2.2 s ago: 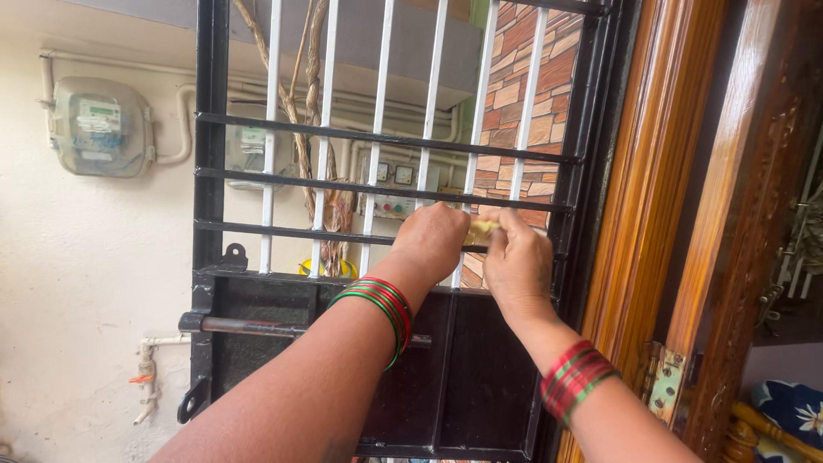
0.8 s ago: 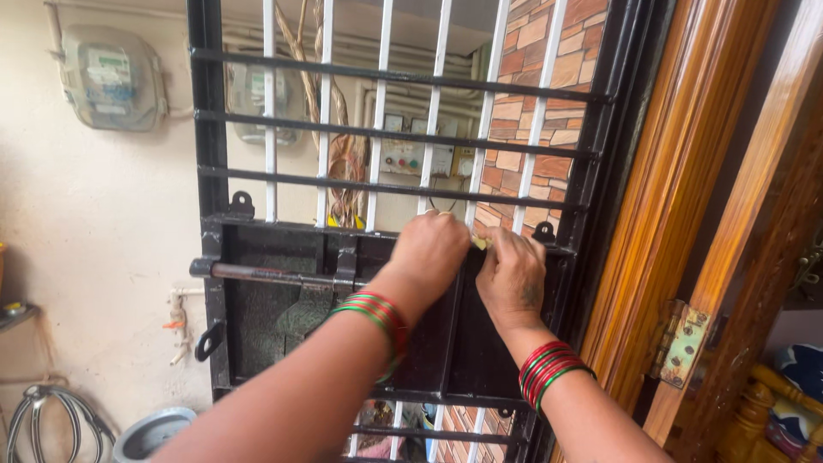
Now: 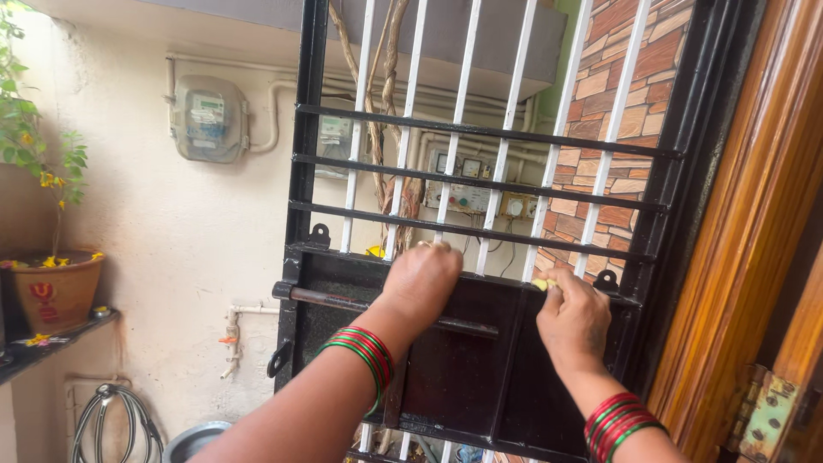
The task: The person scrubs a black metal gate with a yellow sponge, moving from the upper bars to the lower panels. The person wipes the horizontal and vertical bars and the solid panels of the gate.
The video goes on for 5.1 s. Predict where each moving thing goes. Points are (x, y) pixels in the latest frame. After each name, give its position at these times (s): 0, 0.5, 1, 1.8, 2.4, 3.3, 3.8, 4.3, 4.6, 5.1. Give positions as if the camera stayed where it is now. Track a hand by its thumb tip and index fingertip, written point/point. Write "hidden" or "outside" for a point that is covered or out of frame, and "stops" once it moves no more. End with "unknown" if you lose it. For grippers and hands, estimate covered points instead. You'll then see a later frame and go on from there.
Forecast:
yellow sponge piece: (541, 283) (480, 265) (489, 279) (448, 262) (442, 270) (393, 271) (393, 270) (392, 269) (358, 270) (318, 308)
yellow sponge piece: hidden hidden hidden (427, 267) (406, 265) (374, 262) (357, 260) (340, 259) (330, 258) (330, 252)
left hand: (438, 275)/(447, 273) (439, 282)/(447, 280) (405, 264)/(412, 266) (410, 266)/(417, 268) (355, 259)/(366, 258) (357, 264)/(364, 264) (295, 242)/(309, 234) (316, 247)/(325, 247) (318, 256)/(331, 254) (319, 251)/(331, 248)
right hand: (550, 284)/(541, 276) (495, 271)/(484, 263) (500, 280)/(488, 275) (458, 264)/(446, 256) (452, 271)/(442, 264) (403, 268)/(393, 260) (400, 274)/(393, 264) (400, 273)/(396, 263) (375, 267)/(364, 262) (333, 305)/(319, 297)

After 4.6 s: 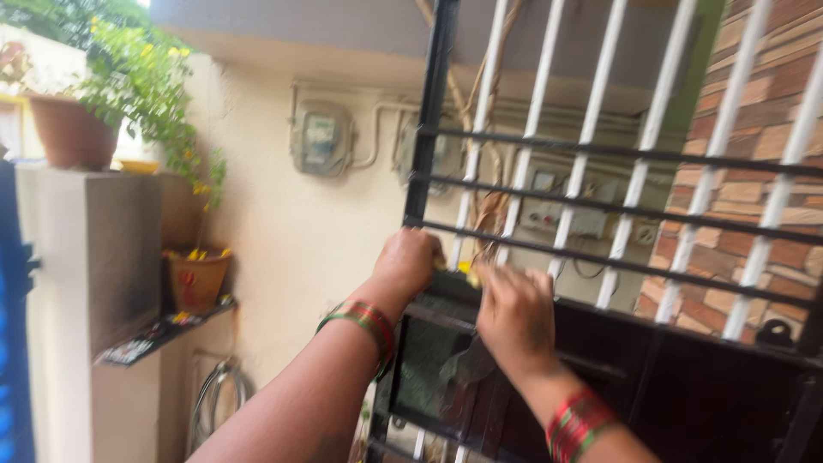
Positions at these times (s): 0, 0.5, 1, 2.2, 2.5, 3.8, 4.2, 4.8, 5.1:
yellow sponge piece: (472, 277) (432, 310) (554, 330) (599, 355) (555, 348) (563, 350) (560, 353) (561, 400) (712, 363)
yellow sponge piece: (440, 262) (440, 256) (440, 258) (534, 322) (534, 322) (515, 302) hidden hidden hidden
left hand: (429, 260)/(441, 259) (430, 255)/(441, 253) (431, 254)/(443, 253) (523, 322)/(535, 310) (522, 328)/(535, 314) (494, 308)/(512, 292) (538, 341)/(553, 324) (555, 351)/(569, 333) (551, 348)/(570, 334)
right hand: (490, 275)/(478, 269) (446, 309)/(432, 299) (567, 338)/(549, 326) (602, 361)/(584, 345) (564, 355)/(550, 347) (579, 354)/(562, 351) (574, 352)/(564, 346) (589, 399)/(566, 385) (723, 390)/(700, 361)

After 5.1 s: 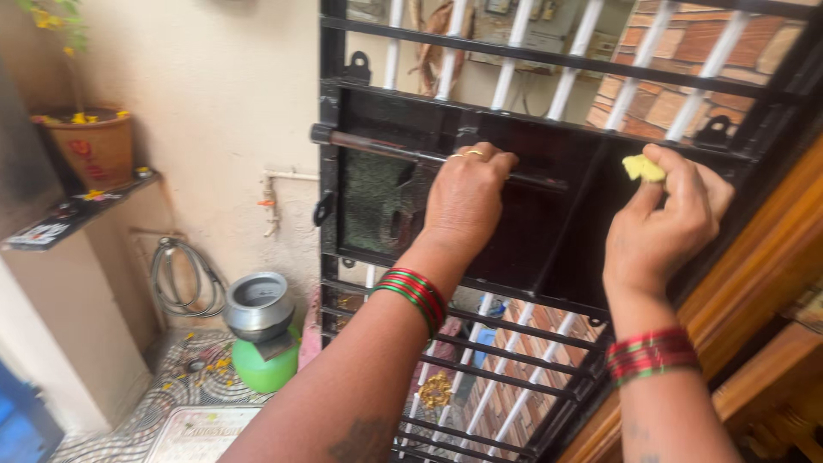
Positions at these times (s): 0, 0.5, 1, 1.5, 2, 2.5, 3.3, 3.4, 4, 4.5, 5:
yellow sponge piece: (642, 168) (627, 194) (575, 273) (575, 288) (662, 230) (778, 259) (635, 301) (649, 295) (666, 239) (683, 185) (573, 295)
left hand: (491, 176)/(511, 160) (489, 180)/(511, 161) (487, 175)/(508, 159) (490, 179)/(509, 164) (509, 181)/(527, 164) (675, 267)/(681, 267) (676, 221)/(676, 224) (640, 249)/(639, 252) (632, 222)/(647, 213) (564, 296)/(569, 298) (629, 207)/(634, 207)
right hand: (645, 193)/(631, 167) (642, 212)/(630, 204) (587, 269)/(584, 258) (584, 285)/(582, 280) (661, 243)/(655, 240) (767, 265)/(769, 261) (643, 301)/(639, 297) (656, 292)/(653, 290) (589, 261)/(598, 260) (679, 215)/(672, 205) (572, 296)/(573, 296)

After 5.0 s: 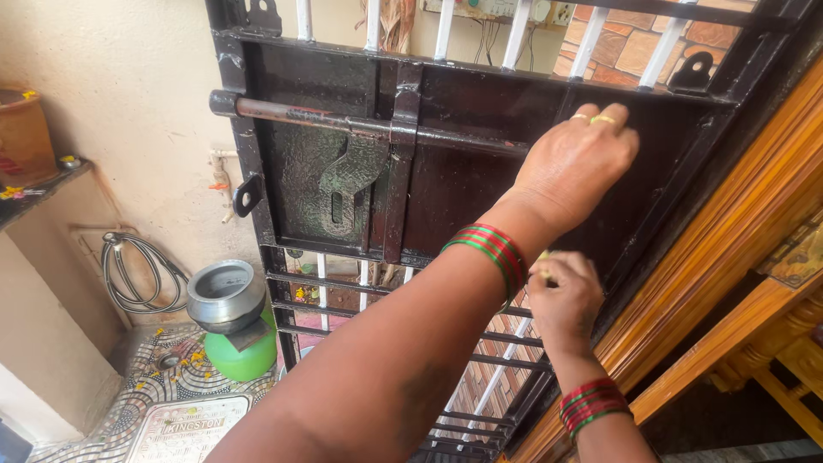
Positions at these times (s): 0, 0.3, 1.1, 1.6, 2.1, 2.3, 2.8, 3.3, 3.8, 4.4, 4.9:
yellow sponge piece: (544, 266) (638, 180) (580, 259) (576, 283) (572, 277) (503, 271) (555, 290) (550, 287) (551, 286) (548, 293) (463, 273)
left hand: (602, 162)/(608, 162) (554, 251)/(553, 254) (539, 240)/(547, 237) (426, 281)/(438, 265) (479, 271)/(491, 264) (477, 267)/(488, 261) (483, 276)/(490, 268) (429, 272)/(434, 267) (438, 277)/(445, 272) (441, 280)/(450, 270) (325, 252)/(335, 244)
right hand: (544, 267)/(544, 267) (636, 199)/(632, 196) (575, 255)/(575, 251) (584, 285)/(576, 269) (582, 288)/(566, 271) (536, 279)/(522, 267) (569, 285)/(557, 280) (567, 293)/(553, 295) (565, 288)/(554, 295) (557, 294)/(545, 286) (480, 277)/(466, 265)

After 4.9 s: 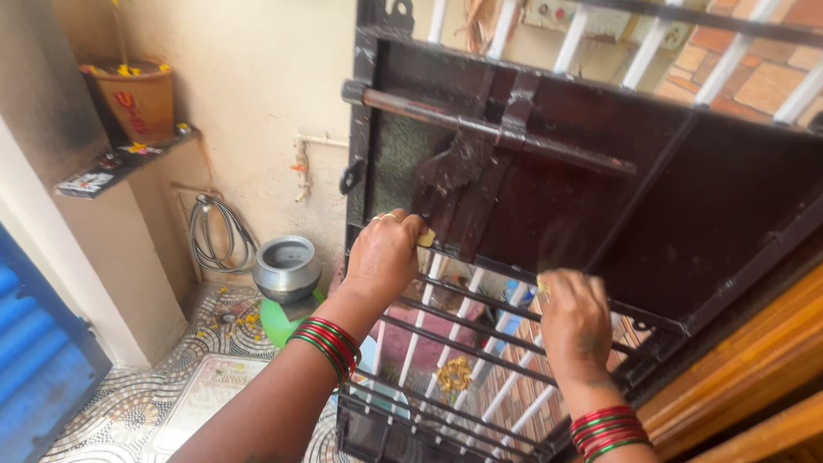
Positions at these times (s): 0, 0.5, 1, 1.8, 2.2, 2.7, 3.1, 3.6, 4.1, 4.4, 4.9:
yellow sponge piece: (543, 284) (532, 283) (519, 280) (499, 272) (542, 284) (572, 293) (554, 290) (576, 200) (760, 147) (631, 295) (727, 243)
yellow sponge piece: (426, 238) (403, 235) (396, 229) hidden hidden hidden hidden (503, 279) (589, 244) (650, 219) hidden
left hand: (409, 242)/(418, 237) (389, 242)/(400, 236) (387, 241)/(397, 233) (419, 255)/(427, 248) (391, 245)/(399, 241) (410, 251)/(418, 245) (511, 205)/(527, 184) (487, 294)/(501, 269) (535, 280)/(552, 270) (615, 238)/(626, 232) (683, 259)/(708, 246)
right hand: (559, 292)/(547, 277) (543, 288)/(531, 272) (532, 284)/(522, 269) (517, 273)/(506, 263) (534, 280)/(532, 269) (557, 291)/(555, 286) (559, 291)/(561, 293) (582, 223)/(579, 218) (740, 182)/(737, 190) (633, 280)/(633, 273) (726, 261)/(722, 257)

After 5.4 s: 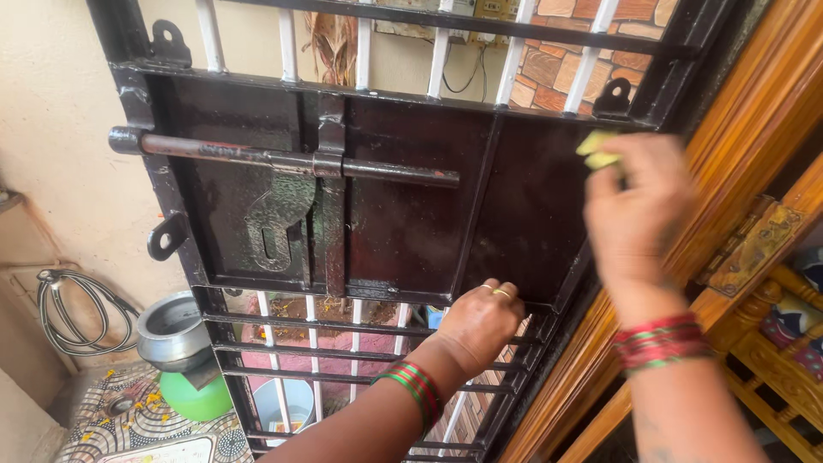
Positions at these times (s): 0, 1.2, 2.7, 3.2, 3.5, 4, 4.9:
yellow sponge piece: (599, 150) (531, 284) (509, 311) (431, 351) (491, 345) (433, 328) hidden
left hand: (503, 320)/(510, 314) (531, 240)/(527, 242) (404, 315)/(416, 306) (398, 326)/(410, 312) (399, 351)/(412, 338) (410, 344)/(414, 341) (457, 363)/(466, 356)
right hand: (621, 179)/(615, 169) (532, 275)/(531, 274) (507, 311)/(500, 303) (442, 345)/(433, 341) (502, 349)/(491, 335) (452, 351)/(440, 335) (477, 348)/(471, 338)

